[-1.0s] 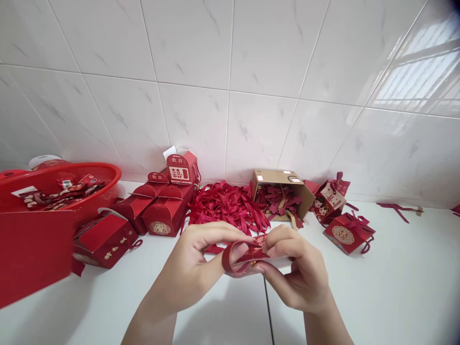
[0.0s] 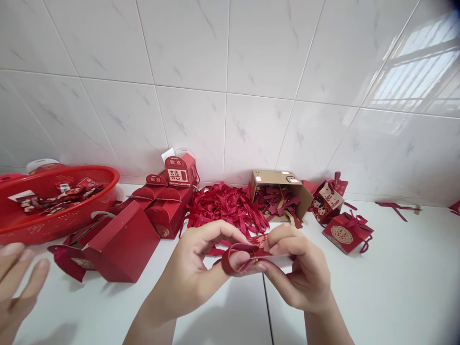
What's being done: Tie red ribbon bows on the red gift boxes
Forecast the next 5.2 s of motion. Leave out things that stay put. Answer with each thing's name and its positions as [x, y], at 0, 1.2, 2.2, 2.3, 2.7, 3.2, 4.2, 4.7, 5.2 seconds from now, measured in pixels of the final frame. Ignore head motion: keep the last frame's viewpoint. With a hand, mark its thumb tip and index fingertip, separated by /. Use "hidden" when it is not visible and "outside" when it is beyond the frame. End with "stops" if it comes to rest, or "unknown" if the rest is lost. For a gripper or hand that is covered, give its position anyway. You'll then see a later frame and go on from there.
red gift box with gold floral print and red strap: [253, 258] [267, 255] [287, 261] [318, 259] [342, 262] stops
long red satin ribbon: hidden hidden hidden hidden [224, 255] outside [173, 329] [101, 342] [101, 342]
tan leather strap handle: [290, 218] [290, 218] [290, 218] [290, 218] [290, 218] [290, 218] [292, 221] [271, 223] [220, 288]
left hand: [249, 255]/[250, 248] [253, 270]/[272, 281] [257, 235]/[246, 204] [235, 224]/[225, 197] [226, 270]/[231, 266] outside outside/[124, 335] [181, 273]/[184, 255] [239, 292]/[245, 338]
right hand: [264, 260]/[272, 259] [274, 278]/[270, 269] [300, 269]/[302, 255] [326, 265]/[332, 263] [310, 314]/[312, 283] outside [290, 231]/[295, 228] [282, 247]/[283, 248] [254, 324]/[248, 283]

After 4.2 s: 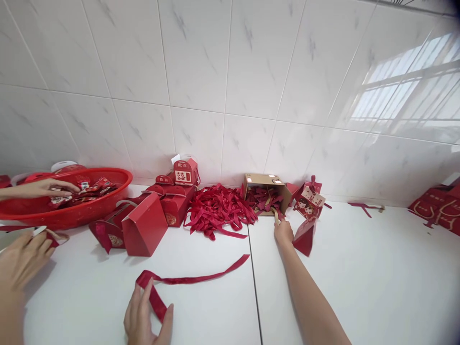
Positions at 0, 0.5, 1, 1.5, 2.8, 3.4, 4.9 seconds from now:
plain red tapered gift box: [144, 225] [144, 225] [144, 225] [144, 225] [144, 225] [142, 226] [229, 232]
long red satin ribbon: [183, 280] [145, 269] stops
tan leather strap handle: [276, 216] [255, 208] [220, 229] [241, 234] [239, 254] [223, 291] [220, 232]
left hand: [168, 304]/[151, 278] [194, 231]/[194, 224] [230, 221]/[233, 245] [242, 239]/[235, 257] [238, 243]/[245, 250] [147, 216]/[124, 207] [220, 210]/[219, 206]
right hand: [274, 222]/[278, 220] [261, 220]/[262, 222] [238, 242]/[235, 225] [243, 236]/[244, 222] [245, 256]/[240, 259] [244, 287]/[239, 288] [228, 224]/[230, 222]

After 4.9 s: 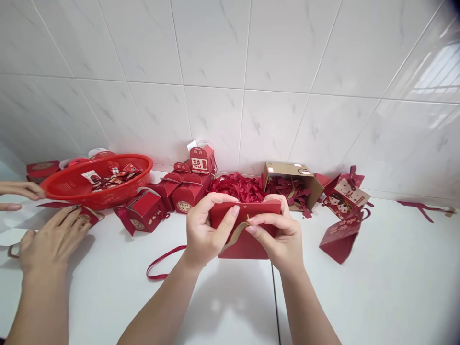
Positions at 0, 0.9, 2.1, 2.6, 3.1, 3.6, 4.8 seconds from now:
plain red tapered gift box: [246, 230] [239, 238] [257, 235] [258, 235] [275, 232] [256, 241] [256, 235]
tan leather strap handle: [236, 234] [223, 246] [268, 231] [266, 229] [239, 225] [218, 245] [235, 261]
left hand: [235, 208]/[235, 202] [237, 213]/[238, 211] [259, 232]/[248, 216] [253, 225]/[248, 217] [222, 224]/[222, 226] unknown
right hand: [246, 226]/[248, 224] [250, 224]/[250, 222] [261, 220]/[279, 216] [261, 221]/[279, 218] [278, 219]/[294, 217] [258, 245]/[273, 239] [259, 246]/[273, 241]

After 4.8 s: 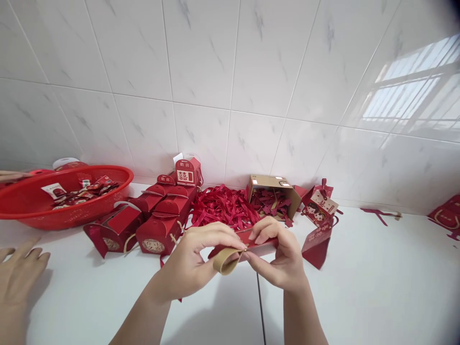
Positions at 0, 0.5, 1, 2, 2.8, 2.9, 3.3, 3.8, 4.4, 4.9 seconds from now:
plain red tapered gift box: [243, 242] [236, 240] [237, 236] [233, 254] [230, 273] [225, 265] [318, 224] [349, 231] stops
long red satin ribbon: [163, 264] [163, 264] [163, 264] [163, 264] [163, 264] [163, 264] [163, 264] [163, 264] [172, 296] [265, 317]
tan leather strap handle: [227, 260] [229, 279] [230, 261] [228, 240] [222, 224] [231, 224] [338, 203] [365, 212] stops
left hand: [238, 256]/[250, 255] [235, 270]/[249, 240] [235, 262]/[245, 248] [231, 242]/[226, 228] [227, 223]/[227, 227] [226, 221]/[226, 216] [196, 203]/[192, 194] unknown
right hand: [246, 254]/[258, 248] [253, 262]/[265, 266] [252, 258]/[265, 260] [244, 243]/[243, 235] [237, 245]/[237, 242] [247, 250]/[245, 245] [326, 223]/[328, 225] [294, 221]/[289, 221] [214, 280]/[216, 295] [339, 263]/[344, 262]

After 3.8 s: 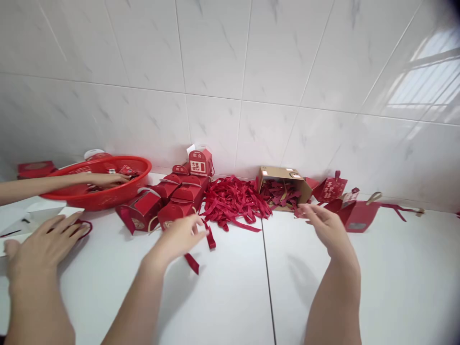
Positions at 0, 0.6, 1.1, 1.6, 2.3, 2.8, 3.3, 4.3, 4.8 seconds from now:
long red satin ribbon: [193, 262] [198, 256] [278, 267] [321, 303] [288, 285] [290, 286] [289, 287] outside [222, 280]
red gift box with gold emblem and rope handles: [175, 215] [175, 215] [175, 215] [194, 235] [238, 303] [239, 304] [238, 304] [233, 301] [228, 303]
right hand: [303, 207]/[299, 208] [227, 256]/[229, 268] [347, 248]/[351, 248] [376, 282]/[366, 281] [260, 286]/[272, 308] [252, 287]/[262, 307] [253, 286]/[260, 309] unknown

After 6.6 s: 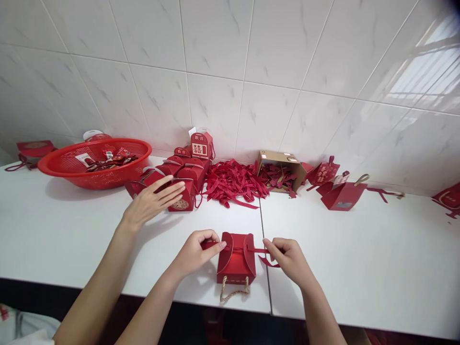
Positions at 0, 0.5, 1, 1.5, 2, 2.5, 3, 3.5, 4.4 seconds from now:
long red satin ribbon: [253, 250] [242, 248] [240, 251] [241, 249] [238, 248] [244, 247] [246, 247] [247, 251] [239, 220]
left hand: [225, 243]/[221, 252] [224, 241]/[220, 250] [220, 244]/[212, 259] [210, 239]/[207, 241] [208, 247]/[214, 240] [178, 226]/[181, 221] [216, 198]/[218, 191] [232, 184]/[237, 188] [238, 206]/[238, 222]
right hand: [264, 240]/[275, 262] [260, 240]/[273, 259] [272, 252]/[284, 268] [299, 247]/[300, 250] [270, 255]/[265, 246] [296, 241]/[295, 240] [297, 207]/[290, 201] [292, 190]/[279, 197] [260, 219]/[241, 223]

